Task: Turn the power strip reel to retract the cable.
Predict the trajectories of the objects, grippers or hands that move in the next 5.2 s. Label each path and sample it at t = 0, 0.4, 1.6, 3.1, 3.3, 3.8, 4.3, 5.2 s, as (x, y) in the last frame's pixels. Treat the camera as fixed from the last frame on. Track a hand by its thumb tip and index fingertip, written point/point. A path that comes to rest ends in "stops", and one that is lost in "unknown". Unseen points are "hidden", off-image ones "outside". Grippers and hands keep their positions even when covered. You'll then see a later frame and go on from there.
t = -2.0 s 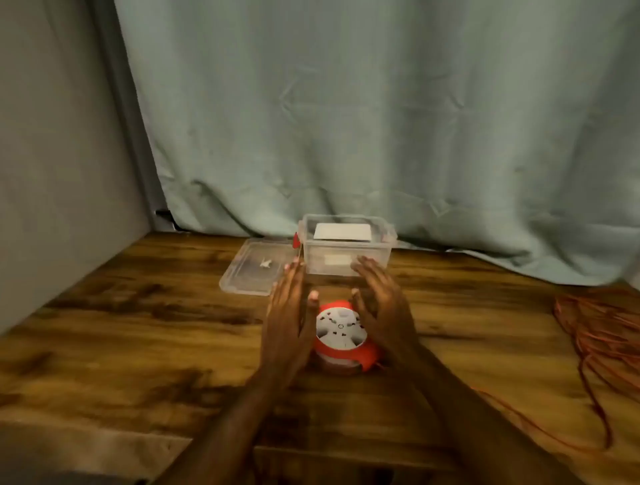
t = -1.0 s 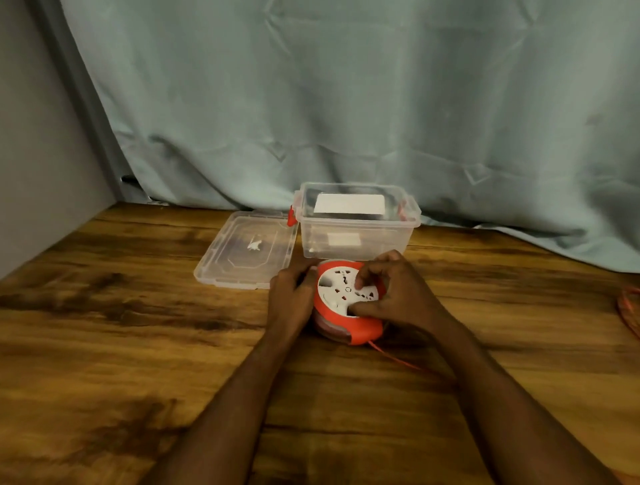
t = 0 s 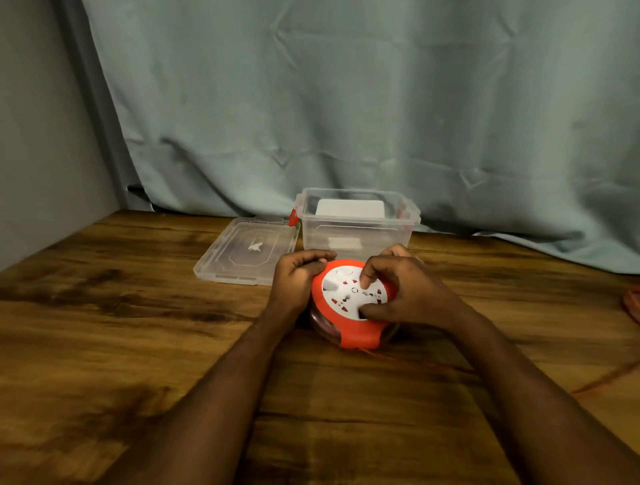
left hand: (320, 264)/(334, 256) (316, 263)/(328, 254) (311, 267)/(323, 257) (334, 268)/(344, 261) stops
right hand: (362, 314)/(364, 285) (338, 299)/(373, 301) (351, 308)/(353, 273) (373, 320)/(371, 291) (358, 319)/(383, 304) (359, 305)/(373, 307) (381, 309)/(355, 277) (357, 296)/(370, 294)

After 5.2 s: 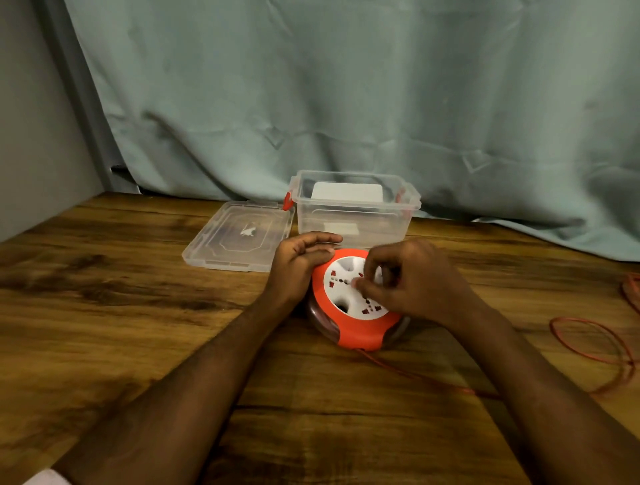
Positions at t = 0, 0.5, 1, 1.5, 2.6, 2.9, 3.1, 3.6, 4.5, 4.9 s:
left hand: (326, 254)/(337, 239) (333, 254)/(345, 237) (327, 253)/(339, 238) (327, 255)/(341, 241) (325, 253)/(337, 241) (323, 252)/(336, 239) (324, 252)/(337, 239) (330, 259)/(345, 245) (332, 246)/(329, 229) (324, 241)/(333, 237)
right hand: (355, 284)/(369, 282) (381, 308)/(353, 269) (347, 305)/(394, 297) (383, 298)/(349, 264) (350, 308)/(386, 291) (347, 300)/(386, 292) (376, 286)/(359, 264) (378, 309)/(351, 267) (343, 302)/(385, 290) (359, 290)/(384, 285)

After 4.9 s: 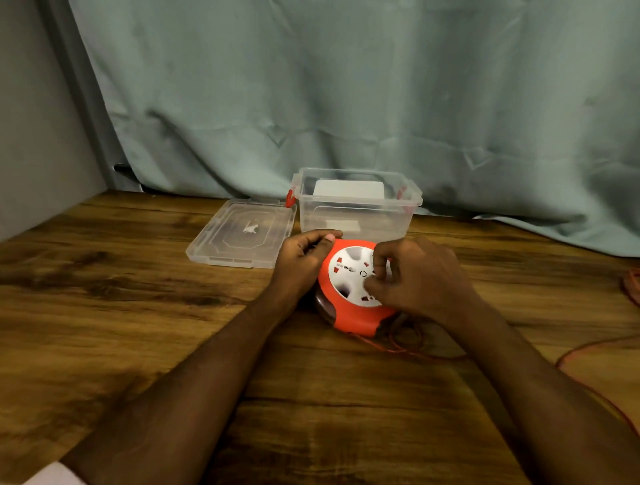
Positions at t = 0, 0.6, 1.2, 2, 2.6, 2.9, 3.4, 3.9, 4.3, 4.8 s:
orange and white power strip reel: (362, 285) (367, 291) (363, 289) (358, 286) (343, 255) (346, 257) (347, 278) (365, 302) stops
orange power cable: (564, 357) (564, 357) (564, 357) (564, 357) (453, 344) (458, 353) (431, 302) (486, 367) stops
left hand: (327, 237)/(336, 233) (334, 239)/(343, 233) (328, 238)/(338, 235) (322, 240)/(330, 233) (299, 227)/(303, 217) (299, 227)/(304, 219) (307, 239)/(314, 232) (338, 252)/(346, 245) stops
right hand: (362, 284)/(387, 280) (384, 293)/(361, 252) (353, 299)/(392, 284) (361, 275)/(385, 282) (365, 315)/(360, 318) (380, 310)/(371, 308) (427, 299)/(420, 275) (382, 303)/(357, 269) (383, 311)/(364, 272) (360, 313)/(393, 293)

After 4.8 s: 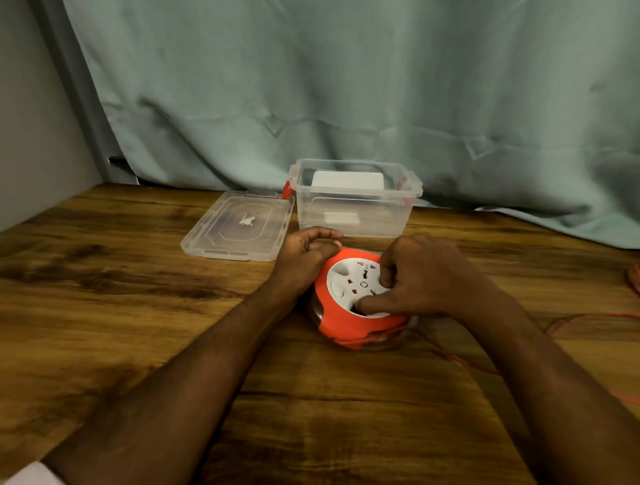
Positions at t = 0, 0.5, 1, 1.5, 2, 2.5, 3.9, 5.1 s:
left hand: (333, 245)/(339, 238) (330, 243)/(337, 242) (337, 243)/(344, 244) (334, 242)/(342, 242) (332, 241)/(341, 240) (345, 250)/(354, 244) (342, 248)/(351, 246) (345, 244)/(348, 264)
right hand: (357, 305)/(391, 285) (330, 282)/(373, 279) (380, 304)/(361, 264) (360, 306)/(384, 281) (361, 281)/(373, 272) (386, 310)/(362, 270) (389, 296)/(358, 268) (349, 296)/(398, 288)

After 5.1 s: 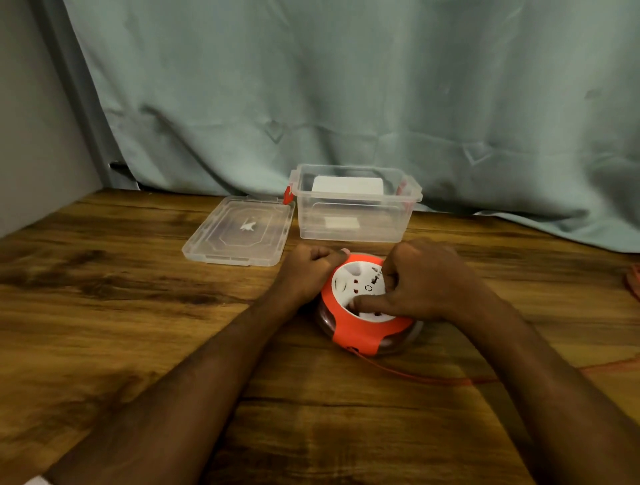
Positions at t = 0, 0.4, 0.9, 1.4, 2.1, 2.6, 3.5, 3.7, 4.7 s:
left hand: (346, 248)/(349, 268) (346, 250)/(349, 266) (347, 249)/(352, 261) (345, 248)/(350, 258) (353, 249)/(358, 261) (345, 246)/(350, 254) (350, 249)/(355, 260) (348, 248)/(353, 259) (345, 248)/(350, 257)
right hand: (351, 300)/(400, 292) (384, 294)/(360, 268) (378, 317)/(374, 278) (342, 297)/(389, 290) (390, 311)/(363, 272) (367, 315)/(385, 285) (387, 307)/(359, 265) (381, 317)/(371, 272) (386, 304)/(360, 268)

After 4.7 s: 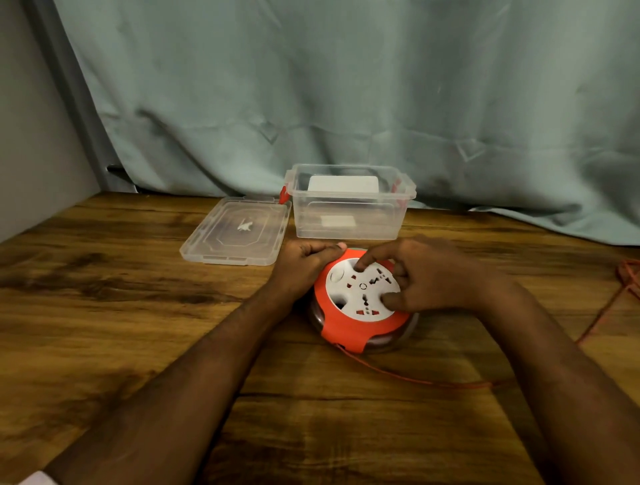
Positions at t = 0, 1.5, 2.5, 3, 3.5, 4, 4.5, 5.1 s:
right hand: (380, 299)/(355, 265) (381, 298)/(350, 265) (340, 301)/(392, 293) (383, 296)/(354, 264) (367, 315)/(380, 282) (341, 302)/(388, 292) (382, 296)/(350, 263) (380, 316)/(357, 273)

